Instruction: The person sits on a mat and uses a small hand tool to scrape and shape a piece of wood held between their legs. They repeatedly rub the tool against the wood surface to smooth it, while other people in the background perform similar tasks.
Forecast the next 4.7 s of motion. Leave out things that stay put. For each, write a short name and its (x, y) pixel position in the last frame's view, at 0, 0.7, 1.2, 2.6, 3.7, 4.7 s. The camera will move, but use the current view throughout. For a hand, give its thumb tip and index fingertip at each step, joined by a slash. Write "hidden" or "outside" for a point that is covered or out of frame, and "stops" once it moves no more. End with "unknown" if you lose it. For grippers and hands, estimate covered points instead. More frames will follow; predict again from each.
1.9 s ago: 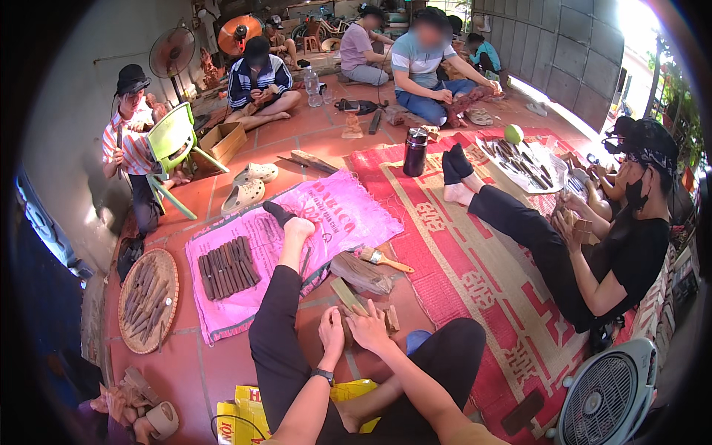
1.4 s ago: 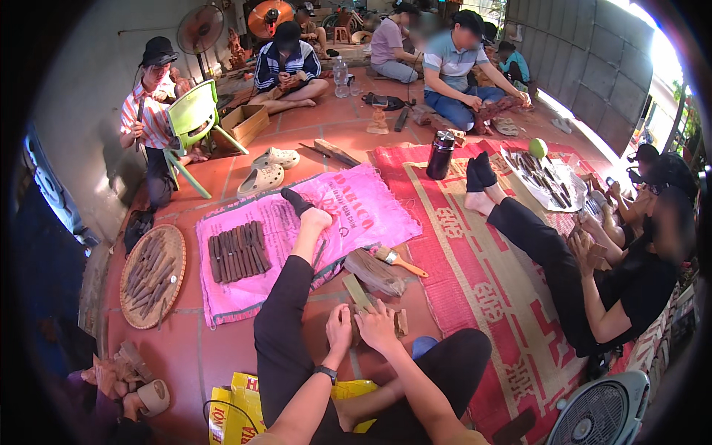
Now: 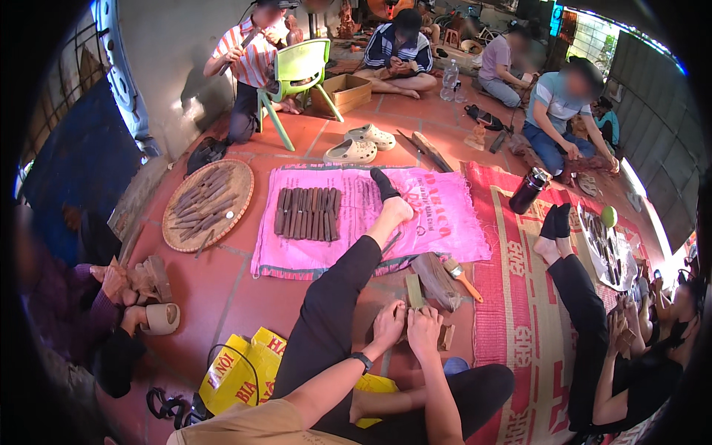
small folded sandpaper piece: hidden hidden hidden hidden (469, 312) (448, 305)
left hand: (402, 306)/(402, 303) (403, 308)/(402, 303) (405, 308)/(404, 303) (410, 308)/(409, 307) (405, 309)/(404, 301) (407, 327)/(394, 301)
right hand: (410, 312)/(415, 313) (412, 311)/(415, 317) (415, 310)/(418, 313) (416, 315)/(416, 316) (469, 310)/(465, 313) (445, 306)/(441, 301)

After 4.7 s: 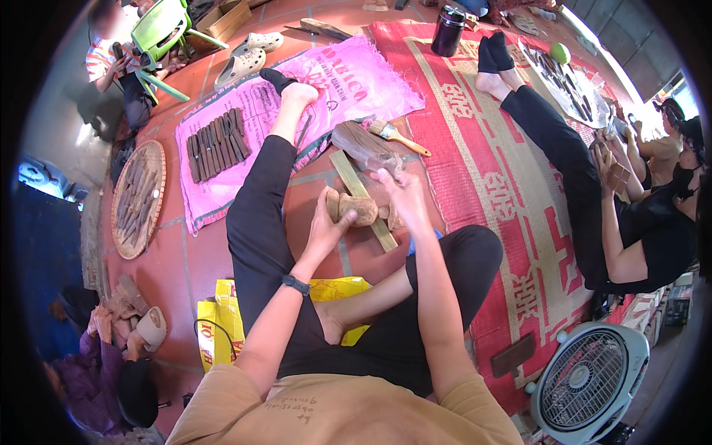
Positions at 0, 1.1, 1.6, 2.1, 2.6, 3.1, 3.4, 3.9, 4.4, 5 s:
small folded sandpaper piece: (384, 170) (353, 191) (357, 196) hidden hidden hidden hidden hidden hidden hidden
left hand: (351, 212)/(328, 190) (330, 190)/(333, 183) (334, 189)/(335, 182) stops
right hand: (379, 172)/(375, 169) (354, 201)/(355, 192) (357, 203)/(358, 193) (352, 199)/(352, 187) (351, 198)/(356, 194) (352, 195)/(357, 191) (356, 200)/(359, 194) (352, 195)/(352, 184) (343, 198)/(346, 180) (344, 197)/(346, 186)

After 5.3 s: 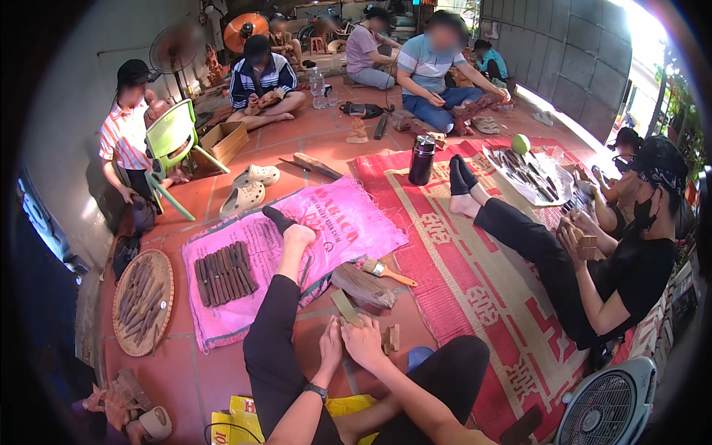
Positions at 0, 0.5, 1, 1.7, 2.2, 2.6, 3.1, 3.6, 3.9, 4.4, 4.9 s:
small folded sandpaper piece: hidden hidden (398, 312) (381, 298) (339, 339) (341, 337) (336, 331) (348, 324) (357, 316) (356, 313) (346, 319)
left hand: (333, 324)/(335, 318) (333, 323)/(336, 316) (341, 324)/(335, 312) (316, 320)/(317, 311) (321, 321)/(323, 312) stops
right hand: (343, 328)/(346, 323) (347, 330)/(348, 322) (395, 307)/(399, 314) (378, 304)/(374, 297) (345, 349)/(337, 332) (343, 346)/(336, 331) (340, 340)/(333, 326) (349, 336)/(348, 318) (355, 330)/(352, 311) (354, 322)/(351, 310) (350, 327)/(346, 313)

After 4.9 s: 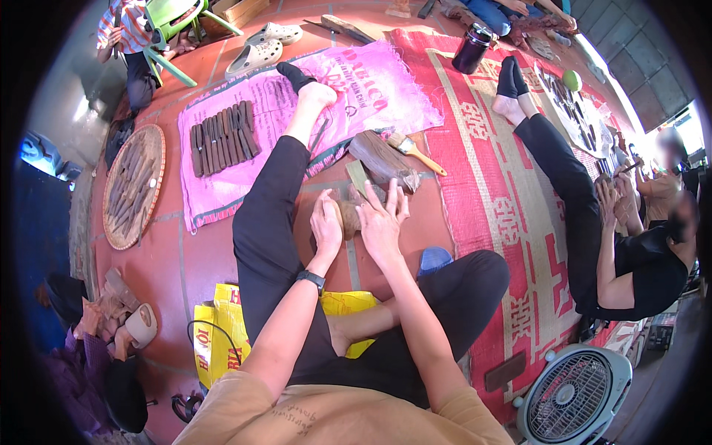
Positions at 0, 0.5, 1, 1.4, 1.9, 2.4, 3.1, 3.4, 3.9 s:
small folded sandpaper piece: (358, 197) (367, 193) (375, 194) (357, 196) (411, 206) (400, 221) (397, 220) (393, 219) (373, 203)
left hand: (325, 199)/(329, 191) (329, 198)/(331, 192) (330, 198)/(332, 193) (329, 200)/(331, 194) (325, 200)/(327, 198) (361, 233)/(346, 193) (357, 233)/(344, 198) (355, 227)/(334, 195) (336, 203)/(327, 199)
right hand: (361, 207)/(360, 190) (363, 201)/(363, 186) (366, 203)/(366, 187) (359, 209)/(356, 192) (408, 212)/(407, 207) (406, 221)/(400, 216) (395, 219)/(394, 215) (397, 218)/(394, 213) (364, 219)/(368, 200)

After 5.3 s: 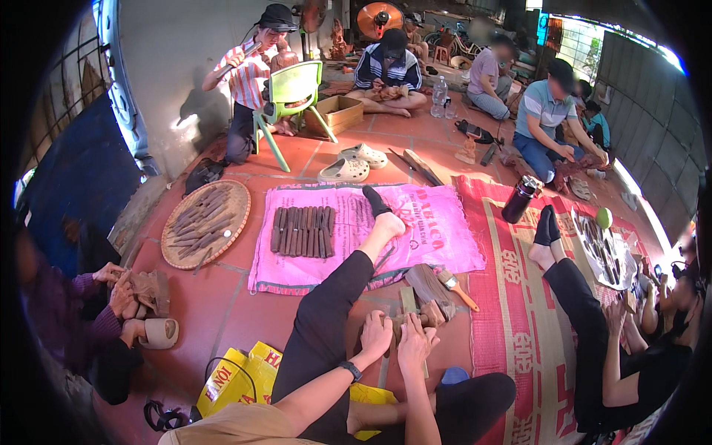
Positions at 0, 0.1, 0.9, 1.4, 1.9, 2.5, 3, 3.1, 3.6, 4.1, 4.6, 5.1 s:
left hand: (388, 318)/(382, 313) (388, 318)/(383, 314) (389, 319)/(384, 317) (388, 320)/(383, 318) (390, 320)/(386, 317) (401, 351)/(391, 315) (397, 348)/(392, 321) (397, 348)/(392, 322) stops
right hand: (406, 324)/(412, 314) (410, 321)/(414, 313) (412, 330)/(418, 319) (413, 341)/(421, 328) (415, 335)/(421, 321) (415, 335)/(418, 322) (416, 329)/(418, 320) (416, 327)/(419, 317) (407, 330)/(410, 320) (415, 323)/(416, 318) (405, 333)/(406, 321) (409, 333)/(410, 322)

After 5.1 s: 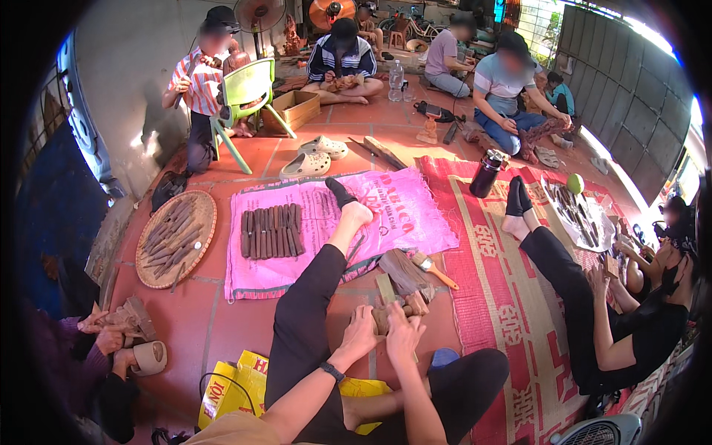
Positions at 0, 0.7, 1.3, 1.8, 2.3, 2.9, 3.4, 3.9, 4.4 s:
left hand: (379, 332)/(372, 309) (378, 334)/(364, 297) stops

